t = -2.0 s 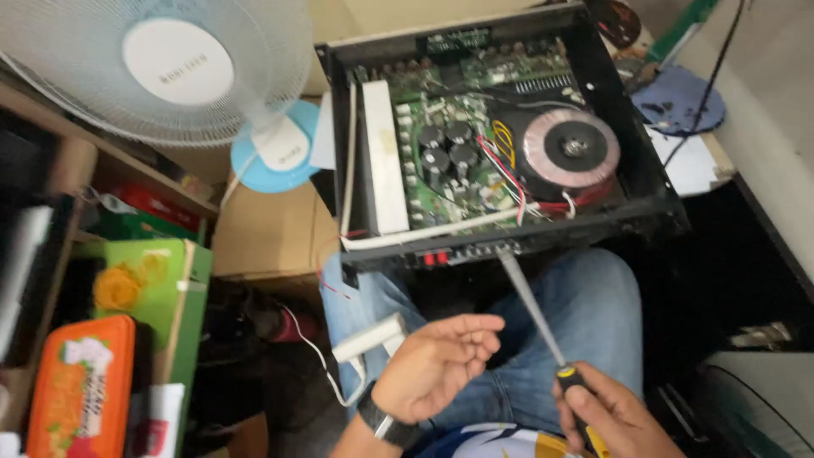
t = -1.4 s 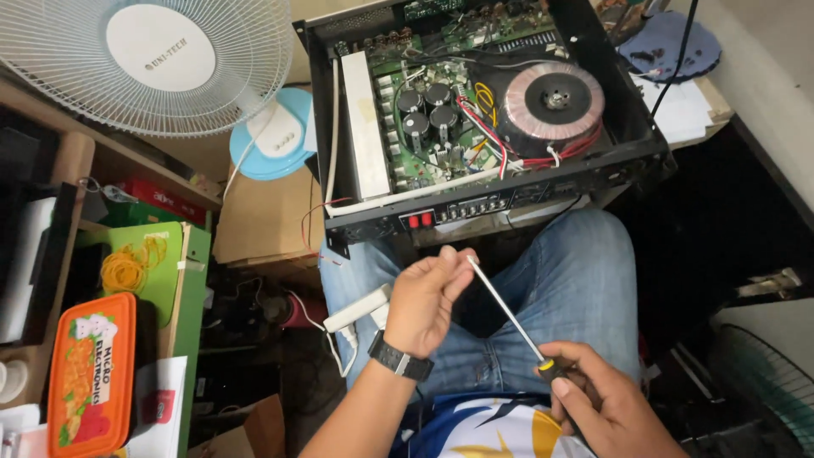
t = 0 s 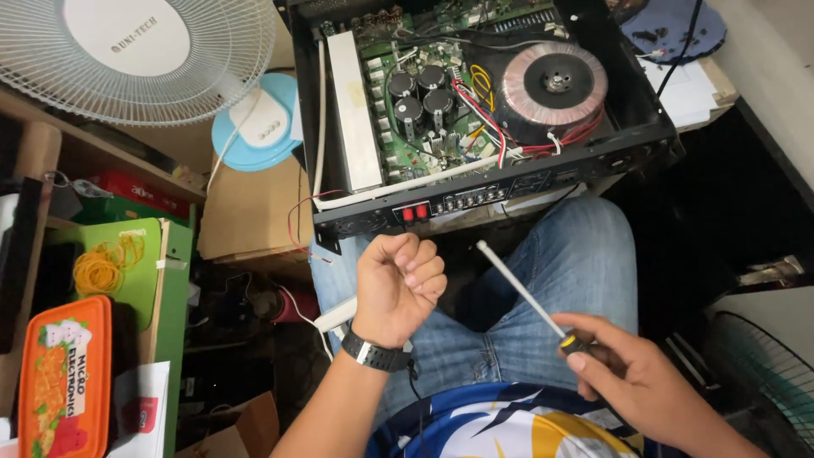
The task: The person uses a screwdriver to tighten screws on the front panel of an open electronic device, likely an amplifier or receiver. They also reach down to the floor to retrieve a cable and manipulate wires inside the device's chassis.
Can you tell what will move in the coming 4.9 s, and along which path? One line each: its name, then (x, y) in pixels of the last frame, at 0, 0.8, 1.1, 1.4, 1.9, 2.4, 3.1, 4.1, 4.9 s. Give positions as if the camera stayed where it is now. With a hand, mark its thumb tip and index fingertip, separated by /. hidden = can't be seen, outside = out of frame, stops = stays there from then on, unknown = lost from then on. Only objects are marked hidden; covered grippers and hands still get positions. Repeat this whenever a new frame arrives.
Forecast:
black and yellow screwdriver: (567, 342) (461, 268) (449, 272) (440, 275) (437, 259) (414, 280) (380, 312) hidden hidden
white power strip with adapter: (341, 316) (311, 331) (292, 379) (274, 386) (259, 381) (249, 399) (212, 420) (294, 422) hidden
left hand: (406, 242)/(394, 266) (365, 330)/(354, 310) (359, 364)/(339, 344) (357, 375)/(327, 350) (345, 345)/(328, 329) (315, 362)/(302, 355) (291, 376)/(287, 370) (322, 400)/(315, 384) (332, 394)/(321, 380)
right hand: (574, 360)/(551, 320) (476, 274)/(479, 283) (438, 288)/(440, 286) (449, 275)/(445, 281) (444, 262)/(440, 264) (423, 275)/(410, 284) (385, 324)/(390, 323) (449, 341)/(453, 341) (432, 298)/(440, 294)

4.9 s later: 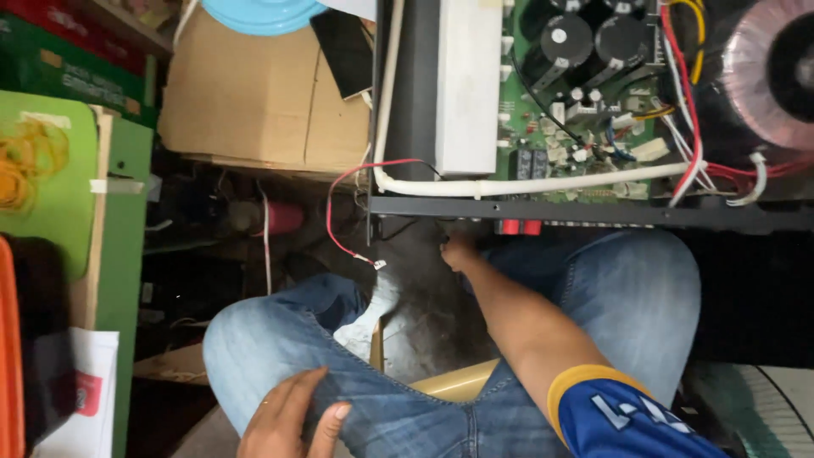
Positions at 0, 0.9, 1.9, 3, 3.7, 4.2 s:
black and yellow screwdriver: hidden hidden hidden (365, 249) (395, 251) (393, 230)
white power strip with adapter: hidden (343, 453) outside (271, 407) stops
left hand: (343, 400)/(327, 367) (344, 388)/(329, 349) (307, 396)/(296, 366) (216, 316)/(226, 296) (230, 301)/(237, 286) (229, 296)/(235, 281)
right hand: (438, 243)/(447, 238) (470, 251)/(476, 241) (419, 286)/(423, 287) (362, 258)/(365, 244) (400, 263)/(404, 251) (387, 235)/(398, 227)

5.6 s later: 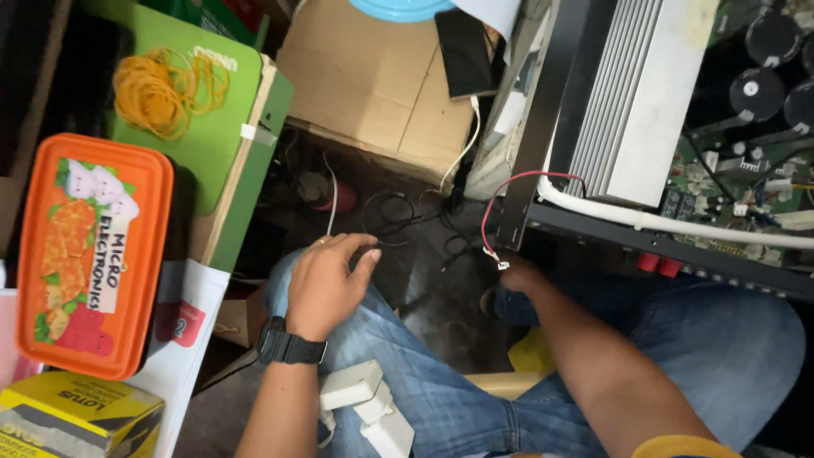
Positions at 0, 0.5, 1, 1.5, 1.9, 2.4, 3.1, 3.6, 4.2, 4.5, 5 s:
black and yellow screwdriver: hidden hidden hidden hidden (585, 269) (531, 305) (489, 310) (491, 294) (447, 406) (287, 392) (273, 452)
white power strip with adapter: (351, 387) (351, 387) (351, 387) (351, 387) (351, 387) (342, 414) (333, 427) (361, 442) outside (386, 409) hidden
left hand: (372, 252)/(374, 240) (369, 254)/(371, 242) (373, 253)/(373, 242) (375, 258)/(375, 244) (385, 292)/(382, 269) (375, 412)/(349, 371) (367, 423)/(343, 391) (396, 435)/(377, 400) (429, 441)/(417, 429) (455, 425)/(458, 418) (524, 356)/(535, 336)
right hand: (493, 273)/(495, 261) (496, 262)/(502, 261) (495, 257)/(503, 260) (561, 269)/(562, 266) (605, 293)/(589, 263) (559, 317)/(531, 298) (505, 319)/(490, 303) (510, 306)/(493, 289) (488, 418)/(445, 390) (293, 393)/(291, 381) (275, 452)/(276, 439)

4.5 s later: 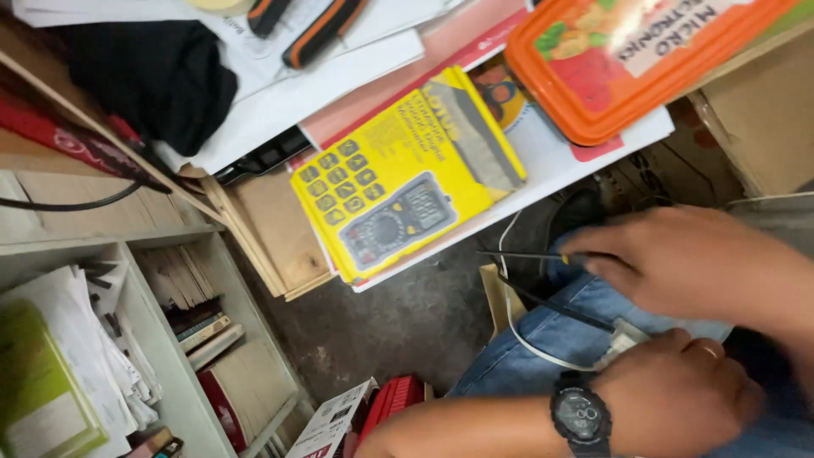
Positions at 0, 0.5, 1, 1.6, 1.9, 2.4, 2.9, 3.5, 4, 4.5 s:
black and yellow screwdriver: (565, 258) (490, 293) (481, 296) (430, 298) (427, 287) (429, 325) (441, 329) (415, 330) (458, 372) outside
small silver screw: hidden hidden hidden hidden hidden hidden hidden hidden (543, 264) outside
white power strip with adapter: (628, 341) hidden hidden (664, 321) stops
left hand: (727, 405)/(724, 401) (734, 395)/(743, 387) (688, 446)/(717, 433) (435, 304)/(454, 322) (427, 290)/(426, 291) (436, 322)/(437, 316) (440, 340)/(443, 328) (416, 334)/(418, 322) (454, 385)/(464, 355) outside/(751, 441)
right hand: (593, 264)/(560, 252) (511, 296)/(487, 285) (499, 308)/(483, 288) (447, 368)/(429, 319) (448, 398)/(425, 355) (548, 391)/(515, 346) (542, 394)/(515, 343) (522, 383)/(500, 340) (550, 367)/(541, 330) outside/(779, 439)

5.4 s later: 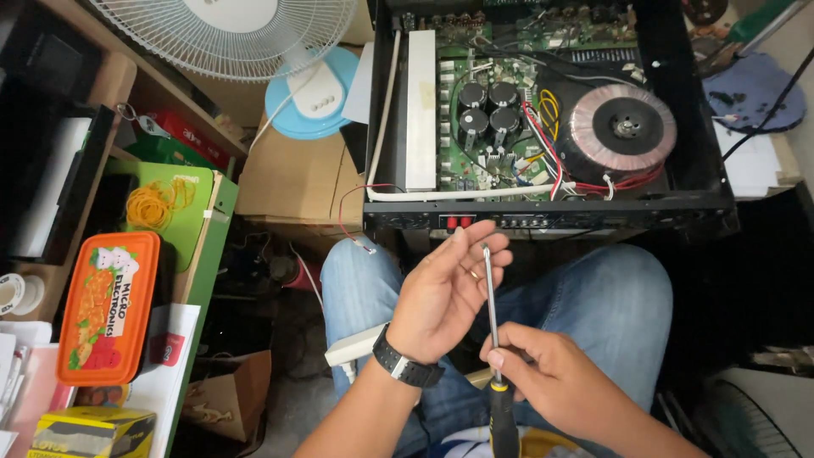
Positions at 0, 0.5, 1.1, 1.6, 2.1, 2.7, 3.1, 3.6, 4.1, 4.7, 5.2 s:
black and yellow screwdriver: (499, 380) (512, 376) (539, 415) (545, 413) (518, 394) (473, 349) (469, 350) (468, 347) (462, 343) (454, 342) (449, 344)
small silver screw: (486, 247) (454, 265) (465, 306) (474, 306) (471, 268) (471, 242) (467, 238) (470, 241) (470, 239) (469, 242) (462, 245)
left hand: (462, 234)/(492, 228) (445, 253)/(454, 242) (458, 290)/(471, 282) (472, 292)/(484, 290) (469, 258)/(474, 256) (469, 240)/(474, 236) (464, 244)/(470, 236) (468, 217)/(473, 184) (481, 208)/(464, 202) (478, 222)/(459, 208) (449, 225)/(453, 204)
right hand: (492, 352)/(487, 371) (499, 357)/(482, 370) (519, 384)/(496, 395) (528, 385)/(501, 385) (504, 357)/(490, 351) (469, 317)/(458, 311) (466, 318)/(452, 313) (469, 317)/(455, 312) (466, 314)/(451, 308) (459, 315)/(446, 309) (454, 316)/(441, 310)

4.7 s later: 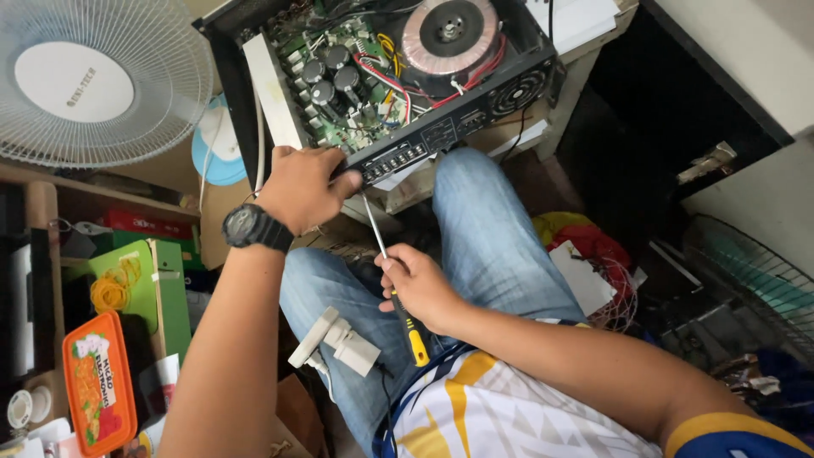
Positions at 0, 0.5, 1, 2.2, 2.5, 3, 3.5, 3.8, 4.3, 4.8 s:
left hand: (356, 174)/(342, 170) (343, 189)/(339, 169) (347, 186)/(343, 170) (335, 191)/(346, 175) (332, 183)/(344, 175) (331, 183)/(343, 173) (348, 188)/(347, 171) (345, 189)/(343, 173) (350, 199)/(342, 167) (348, 196)/(342, 164)
right hand: (383, 261)/(374, 262) (380, 264)/(371, 265) (383, 260)/(373, 262) (378, 240)/(373, 240) (371, 240)/(372, 242) (376, 236)/(370, 230) (378, 244)/(371, 238) (384, 242)/(377, 234) stops

